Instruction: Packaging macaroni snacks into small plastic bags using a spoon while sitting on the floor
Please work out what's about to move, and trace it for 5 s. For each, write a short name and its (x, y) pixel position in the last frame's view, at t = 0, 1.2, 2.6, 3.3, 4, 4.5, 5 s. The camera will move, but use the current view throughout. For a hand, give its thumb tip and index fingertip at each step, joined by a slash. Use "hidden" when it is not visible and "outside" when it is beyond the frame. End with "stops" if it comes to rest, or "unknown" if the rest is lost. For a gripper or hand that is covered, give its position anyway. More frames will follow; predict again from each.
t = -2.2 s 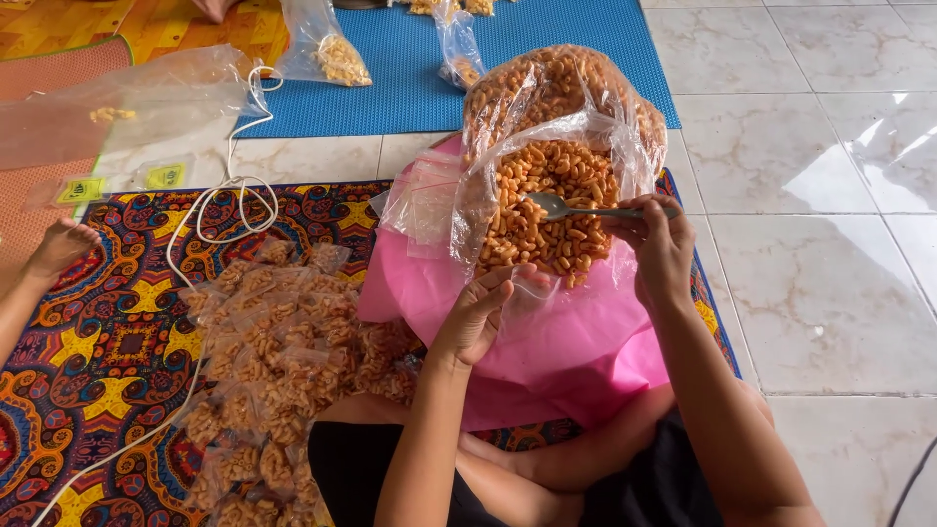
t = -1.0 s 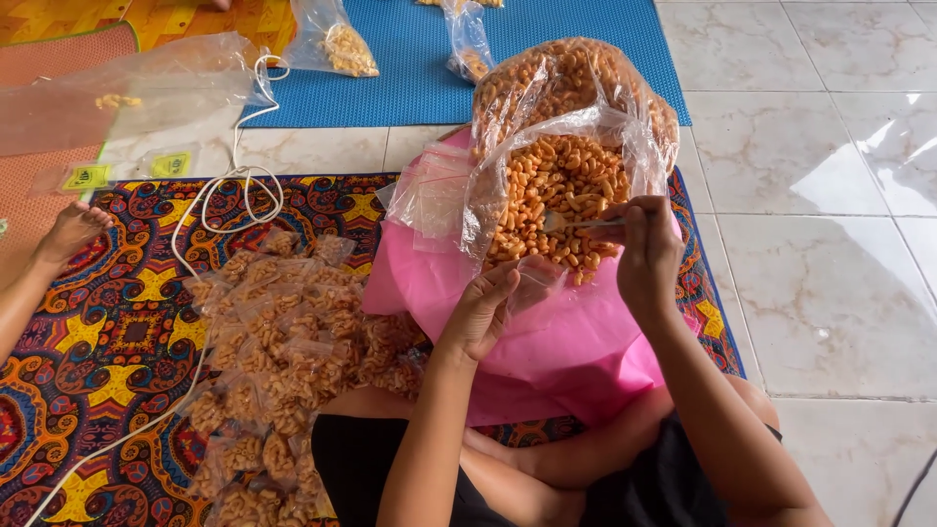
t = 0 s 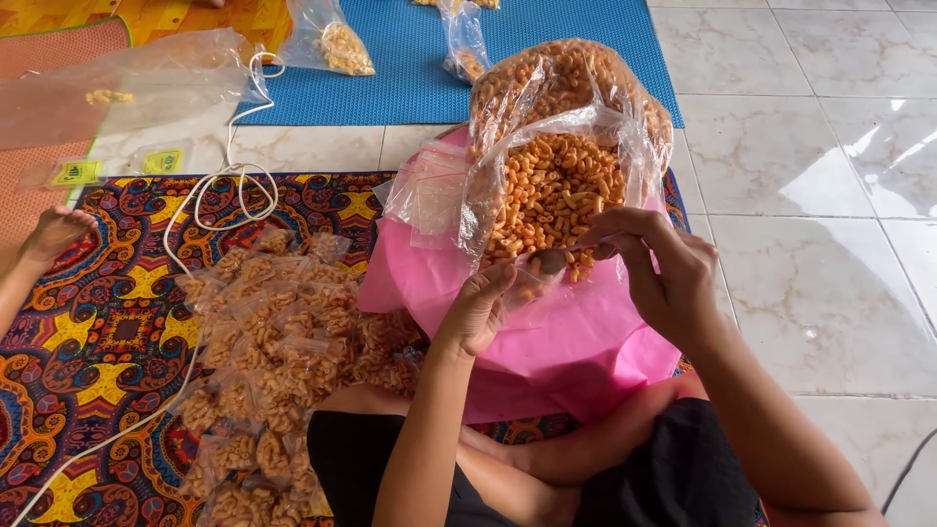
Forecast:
metal spoon: (589, 250) (585, 214) (570, 266) (618, 247) (582, 210) (623, 227) (591, 248)
left hand: (510, 271)/(526, 261) (522, 272)/(533, 267) (510, 270)/(531, 259) (517, 272)/(534, 256) (522, 267)/(538, 265) (511, 273)/(535, 262) (513, 272)/(526, 281)
right hand: (611, 231)/(596, 224) (649, 209)/(628, 211) (614, 250)/(582, 234) (692, 219)/(663, 228) (651, 209)/(630, 210) (721, 192)/(695, 189) (650, 229)/(620, 222)

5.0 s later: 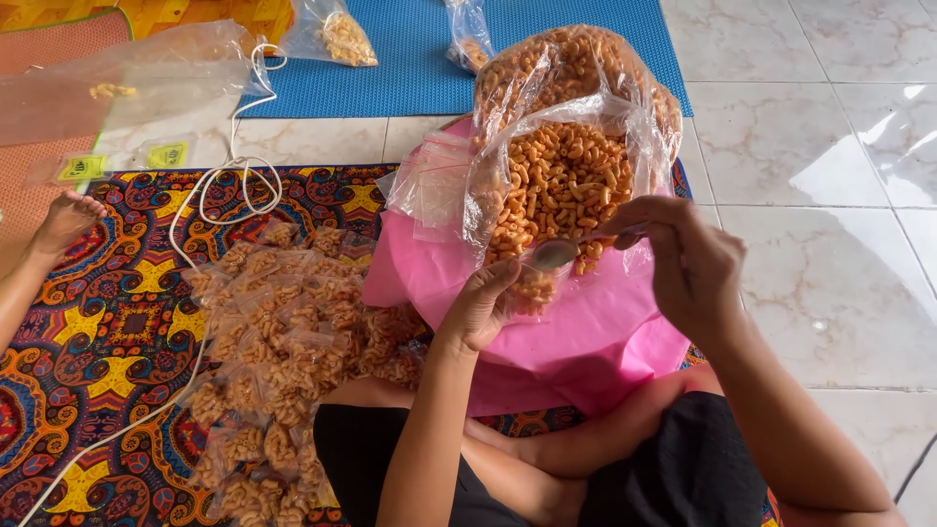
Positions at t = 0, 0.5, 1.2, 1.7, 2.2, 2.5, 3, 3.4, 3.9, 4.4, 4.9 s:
metal spoon: (593, 239) (582, 250) (607, 235) (595, 218) (614, 229) (595, 244) (583, 260) (610, 235) (586, 209) (616, 209) (600, 236)
left hand: (514, 265)/(528, 273) (516, 265)/(532, 260) (516, 262)/(541, 251) (521, 262)/(543, 253) (511, 266)/(533, 263) (513, 264)/(526, 263) (512, 269)/(521, 270) (526, 269)/(544, 252) (525, 268)/(542, 253) (516, 257)/(537, 258) (517, 256)/(533, 271)
right hand: (652, 218)/(623, 212) (641, 222)/(612, 222) (660, 235)/(637, 239) (678, 217)/(653, 216) (700, 195)/(671, 192) (645, 238)/(613, 236) (646, 243)/(611, 243) (683, 206)/(662, 217) (663, 196)/(641, 201) (710, 186)/(684, 184) (661, 226)/(629, 224)

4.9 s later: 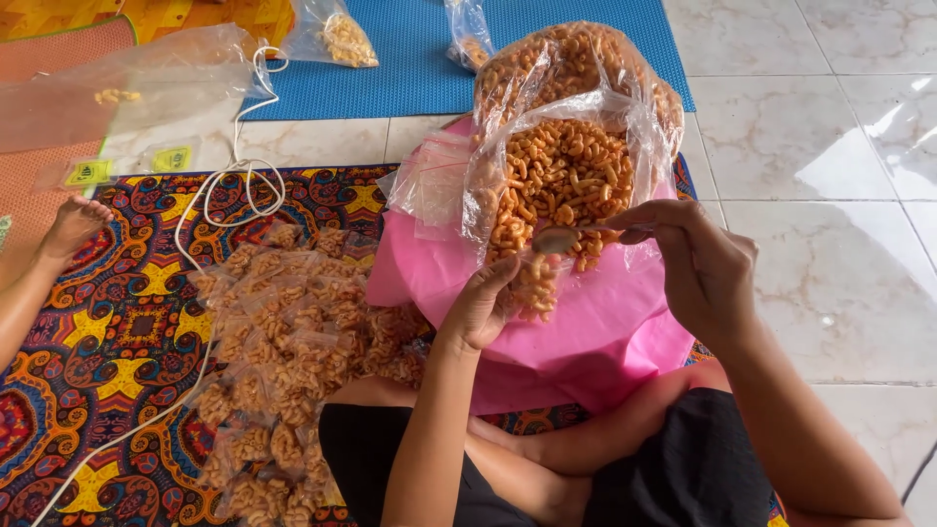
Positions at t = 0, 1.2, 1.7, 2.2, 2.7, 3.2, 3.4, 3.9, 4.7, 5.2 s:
metal spoon: (600, 230) (586, 243) (625, 214) (581, 216) (616, 206) (585, 259) (592, 254) (612, 216) (601, 205) (623, 221)
left hand: (518, 252)/(535, 266) (520, 269)/(535, 263) (518, 257)/(546, 251) (518, 257)/(545, 248) (521, 259)/(547, 251) (514, 259)/(530, 265) (520, 256)/(533, 267) (522, 259)/(546, 257) (522, 258)/(548, 252) (514, 262)/(542, 263)
right hand: (661, 219)/(629, 218) (643, 200)/(615, 208) (659, 198)/(641, 204) (640, 206)/(622, 210) (713, 193)/(686, 193) (649, 259)/(616, 253) (662, 254)/(625, 248) (687, 196)/(660, 202) (688, 195)/(661, 194) (713, 186)/(684, 183)

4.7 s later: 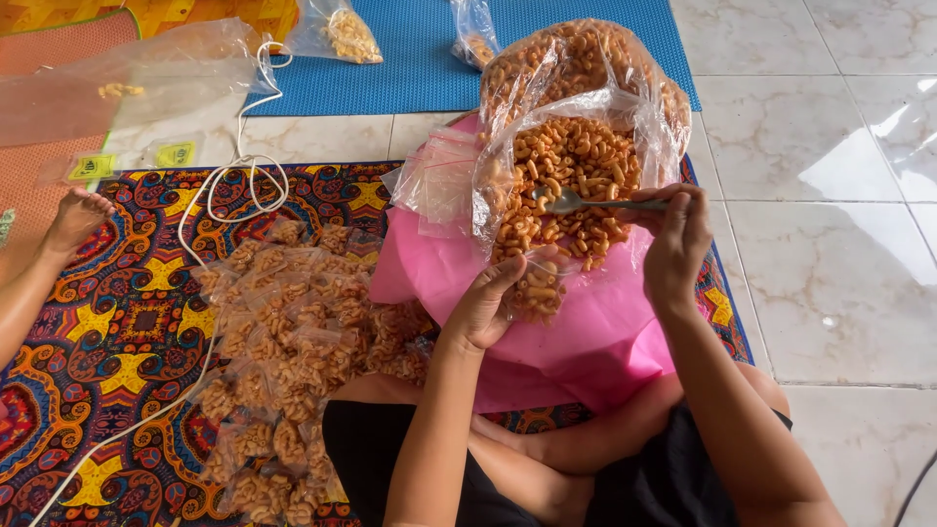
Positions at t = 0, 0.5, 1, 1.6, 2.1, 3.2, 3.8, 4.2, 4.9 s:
metal spoon: (603, 203) (625, 220) (598, 230) (620, 222) (616, 249) (621, 285) (630, 298) (591, 292) (666, 264)
small clear plastic bag: (540, 287) (538, 288) (538, 282) (536, 280) (545, 289) (539, 287) (544, 298) (477, 292) hidden
left hand: (524, 257)/(550, 251) (516, 260)/(544, 262) (546, 294)/(547, 254) (549, 285)/(549, 251) (551, 293)/(553, 267) (559, 286)/(558, 263) (533, 284)/(530, 278) (438, 273)/(447, 267) (329, 264)/(308, 258)
right hand: (691, 194)/(664, 193) (716, 184)/(687, 181) (640, 206)/(624, 205) (721, 186)/(693, 187) (705, 254)/(681, 256) (568, 286)/(570, 277) (574, 292)/(575, 293) (547, 277)/(542, 274) (622, 243)/(612, 237)

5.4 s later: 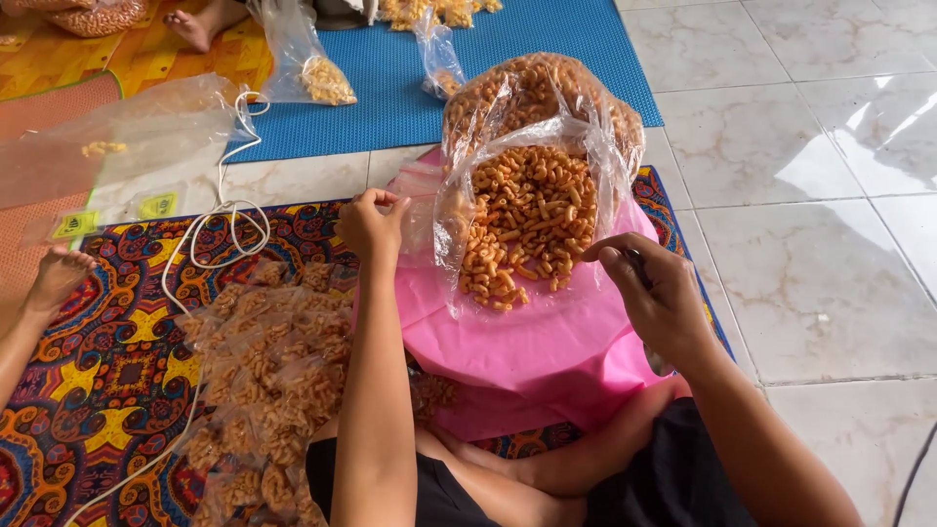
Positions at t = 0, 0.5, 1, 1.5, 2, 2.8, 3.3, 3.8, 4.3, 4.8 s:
metal spoon: (644, 293) (578, 274) (603, 299) hidden hidden (633, 339) hidden hidden hidden (647, 199)
small clear plastic bag: (414, 222) (465, 280) (520, 277) (542, 262) (511, 297) (508, 299) (524, 299) (517, 338) (539, 335) (516, 310)
left hand: (411, 201)/(392, 203) (439, 248)/(445, 243) (515, 296)/(514, 290) (530, 305)/(537, 312) (533, 306)/(535, 309) (502, 307)/(499, 332) (523, 312)/(510, 307) (493, 309)/(545, 310) (540, 326)/(558, 317) (516, 308)/(530, 297)
right hand: (604, 252)/(585, 256) (526, 270)/(524, 261) (552, 285)/(553, 279) (539, 314)/(535, 304) (551, 304)/(540, 297) (541, 306)/(526, 308) (542, 317)/(539, 308) (551, 372)/(547, 347) (565, 337)/(575, 333) (676, 190)/(660, 190)

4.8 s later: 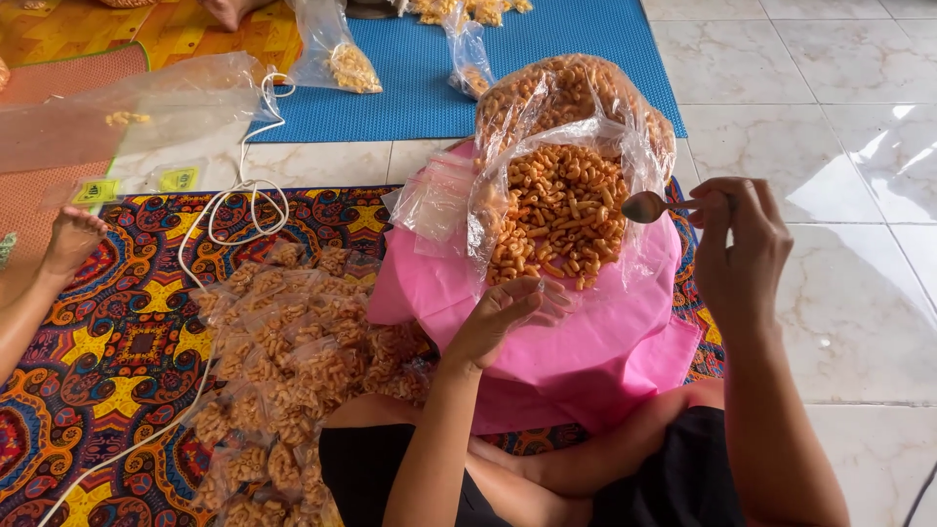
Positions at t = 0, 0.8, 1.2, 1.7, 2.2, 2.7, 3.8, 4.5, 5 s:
metal spoon: (681, 205) (637, 224) (620, 229) (627, 225) (585, 262) (632, 246) (622, 217) (568, 260) (616, 221)
left hand: (540, 304)/(553, 295) (522, 283)/(545, 272) (520, 283)/(538, 263) (517, 278)/(535, 266) (507, 268)/(532, 255) (506, 271)/(532, 260) (509, 271)/(534, 260) stops
right hand: (711, 197)/(694, 196) (679, 213)/(655, 220) (694, 219)/(675, 216) (694, 189)/(671, 190) (620, 249)/(603, 253) (695, 203)/(677, 215) (706, 194)/(685, 196) (613, 229)/(592, 228) (686, 189)/(664, 193)

